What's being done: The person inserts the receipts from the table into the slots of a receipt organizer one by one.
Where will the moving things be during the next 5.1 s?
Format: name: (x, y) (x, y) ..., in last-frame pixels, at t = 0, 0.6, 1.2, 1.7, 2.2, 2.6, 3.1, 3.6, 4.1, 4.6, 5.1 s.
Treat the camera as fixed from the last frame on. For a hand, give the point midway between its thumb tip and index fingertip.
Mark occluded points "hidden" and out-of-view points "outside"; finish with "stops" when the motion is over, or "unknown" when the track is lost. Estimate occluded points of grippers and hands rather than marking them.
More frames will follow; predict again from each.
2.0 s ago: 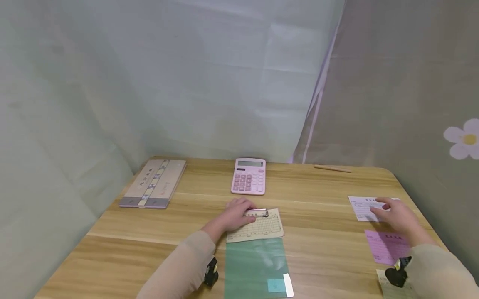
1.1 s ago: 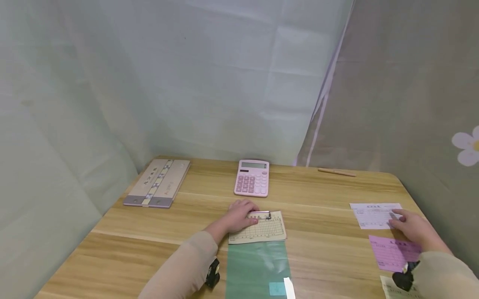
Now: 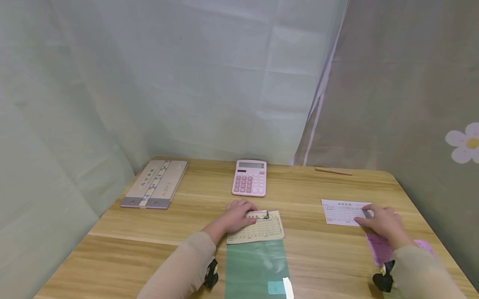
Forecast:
white receipt: (349, 213) (345, 214) (344, 213) (340, 212) (339, 214) (340, 217) (336, 219) (322, 226) (316, 223) (297, 226) (276, 237)
right hand: (352, 215) (351, 216) (349, 216) (346, 213) (344, 211) (343, 211) (338, 209) (330, 213) (323, 207) (304, 209) (286, 224)

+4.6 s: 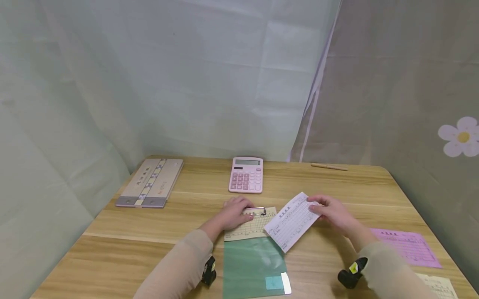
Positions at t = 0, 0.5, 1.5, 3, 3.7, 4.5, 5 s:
white receipt: (293, 222) (273, 234) (257, 240) (253, 236) (250, 231) (251, 224) (251, 226)
right hand: (300, 205) (283, 220) (263, 227) (258, 226) (257, 222) (257, 219) (261, 220)

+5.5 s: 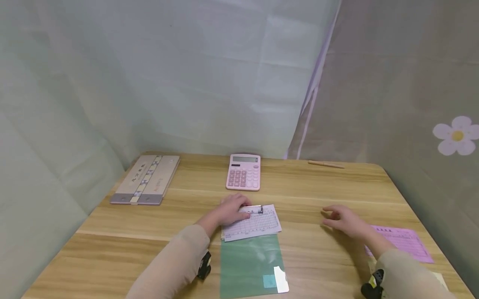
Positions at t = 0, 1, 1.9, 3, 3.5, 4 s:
pink receipt: (399, 243) (391, 241) (394, 242) (364, 229) stops
right hand: (315, 216) (374, 231) (394, 238) (364, 227) (366, 225) (374, 228)

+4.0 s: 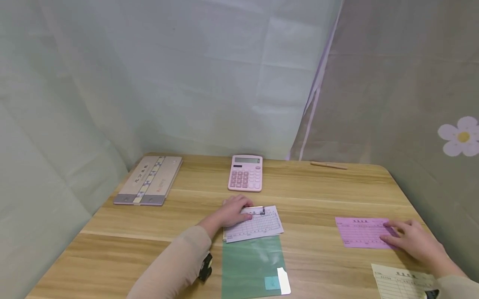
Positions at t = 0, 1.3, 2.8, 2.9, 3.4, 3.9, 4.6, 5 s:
pink receipt: (367, 233) (367, 231) (325, 209) (319, 210) (293, 224) (269, 238) (254, 236) (253, 236)
right hand: (377, 230) (374, 230) (336, 204) (330, 204) (301, 212) (275, 223) (263, 226) (260, 227)

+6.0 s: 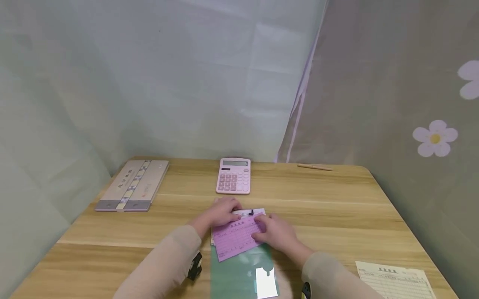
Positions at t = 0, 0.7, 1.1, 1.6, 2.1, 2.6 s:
pink receipt: (239, 237) (238, 227) stops
right hand: (246, 228) (243, 222) (247, 223) (268, 224) (292, 225) (315, 226)

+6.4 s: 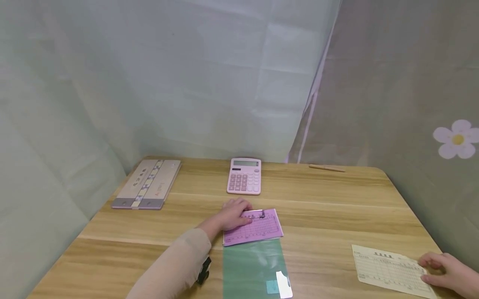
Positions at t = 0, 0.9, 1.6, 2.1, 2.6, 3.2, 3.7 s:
yellow receipt: (392, 270) (380, 259) (371, 256) (370, 256) (369, 255) (360, 249) (339, 238)
right hand: (412, 273) (396, 257) (388, 244) (378, 251) (378, 250) (372, 241) (348, 230)

